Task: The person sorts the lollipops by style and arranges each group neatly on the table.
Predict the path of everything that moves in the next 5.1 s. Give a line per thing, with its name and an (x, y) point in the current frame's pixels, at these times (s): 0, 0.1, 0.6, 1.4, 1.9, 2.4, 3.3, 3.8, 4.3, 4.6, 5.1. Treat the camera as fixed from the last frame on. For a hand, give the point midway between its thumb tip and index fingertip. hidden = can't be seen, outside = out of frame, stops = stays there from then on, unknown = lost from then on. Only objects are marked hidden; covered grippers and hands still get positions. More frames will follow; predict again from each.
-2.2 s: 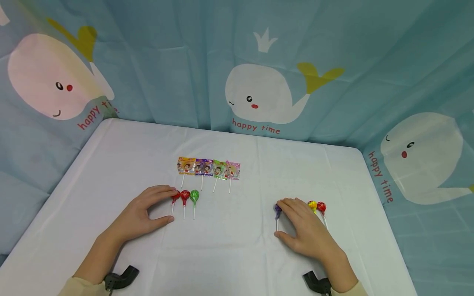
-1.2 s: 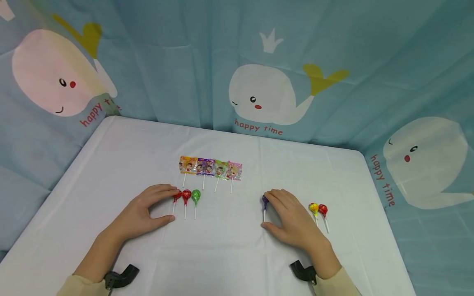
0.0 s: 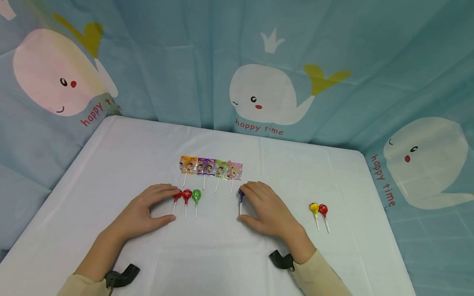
purple round lollipop: (241, 197) (239, 197) (230, 198) (220, 199) (215, 198) (209, 200) stops
right hand: (234, 204) (233, 204) (224, 204) (213, 205) (207, 205) (201, 206) (198, 205) stops

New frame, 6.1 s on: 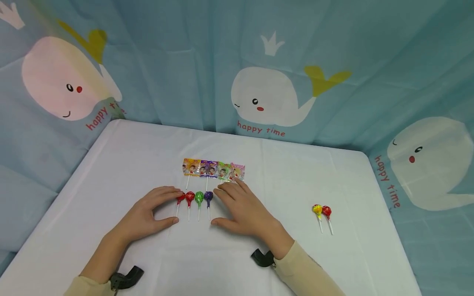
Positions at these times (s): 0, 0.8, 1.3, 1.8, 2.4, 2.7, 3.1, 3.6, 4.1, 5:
right hand: (207, 208) (231, 209) (249, 211) (261, 210) (277, 211) (284, 211) (295, 212) (306, 215) (311, 218) (316, 220)

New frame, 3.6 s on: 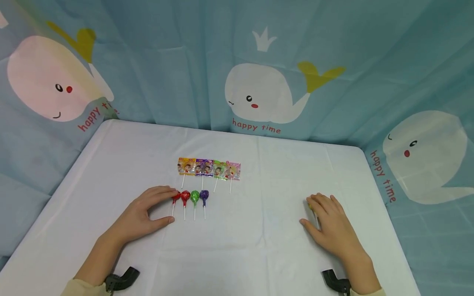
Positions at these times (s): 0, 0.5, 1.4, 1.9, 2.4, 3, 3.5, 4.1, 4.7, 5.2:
yellow round lollipop: (313, 212) (313, 212) (317, 213) (317, 212) (316, 211) (312, 209) (307, 207) (297, 204) (289, 202) (283, 201)
right hand: (302, 212) (307, 214) (312, 217) (311, 217) (309, 216) (305, 214) (301, 212) (290, 209) (282, 209) (276, 207)

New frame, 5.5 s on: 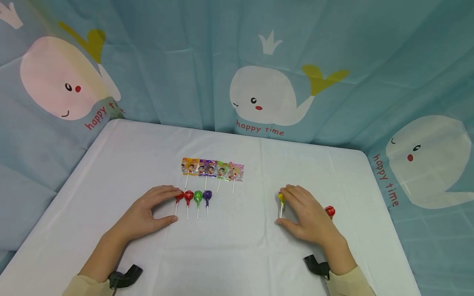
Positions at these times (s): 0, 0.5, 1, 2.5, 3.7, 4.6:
yellow round lollipop: (282, 201) (270, 201) (264, 200) (244, 200) (229, 202) (218, 202)
right hand: (275, 208) (262, 208) (256, 207) (237, 206) (220, 208) (209, 209)

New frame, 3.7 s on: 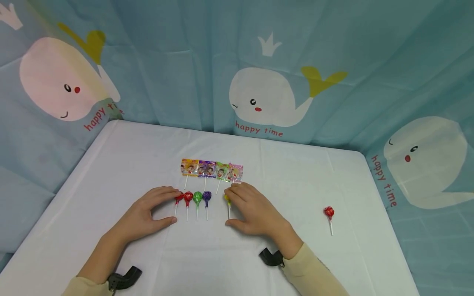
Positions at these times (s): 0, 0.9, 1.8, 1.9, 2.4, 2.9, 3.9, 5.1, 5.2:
yellow round lollipop: (229, 202) (217, 202) stops
right hand: (220, 208) (209, 210) (208, 209) (207, 209) (207, 210) (208, 209) (225, 206) (247, 208) (249, 207)

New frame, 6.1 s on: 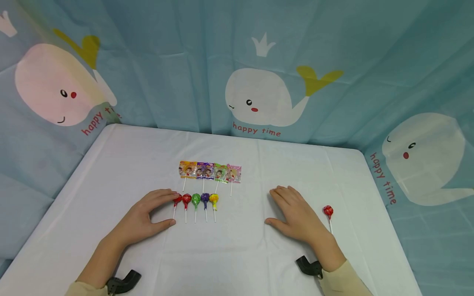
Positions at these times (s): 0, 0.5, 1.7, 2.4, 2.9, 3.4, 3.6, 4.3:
right hand: (264, 208) (276, 208) (303, 210) (315, 214) (320, 218) stops

